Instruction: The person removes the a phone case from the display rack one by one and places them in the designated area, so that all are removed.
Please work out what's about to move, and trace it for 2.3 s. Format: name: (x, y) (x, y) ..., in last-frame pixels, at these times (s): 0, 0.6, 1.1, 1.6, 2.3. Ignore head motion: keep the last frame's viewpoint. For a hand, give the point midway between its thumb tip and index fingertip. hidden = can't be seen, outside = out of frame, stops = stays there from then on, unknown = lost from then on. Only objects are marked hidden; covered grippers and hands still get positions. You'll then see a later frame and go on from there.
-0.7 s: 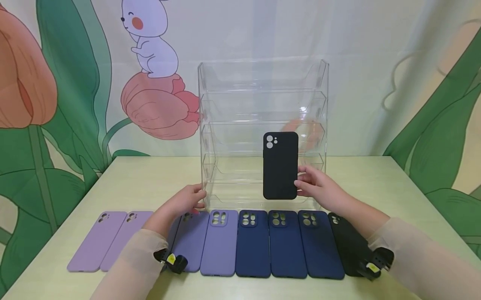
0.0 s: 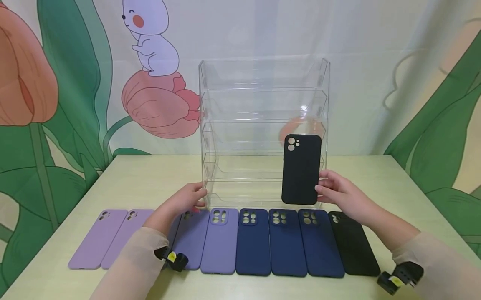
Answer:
black phone case: (301, 169) (317, 184) (327, 188) (340, 196) (363, 207)
right hand: (308, 180) (325, 191) (334, 196) (347, 203) (368, 213)

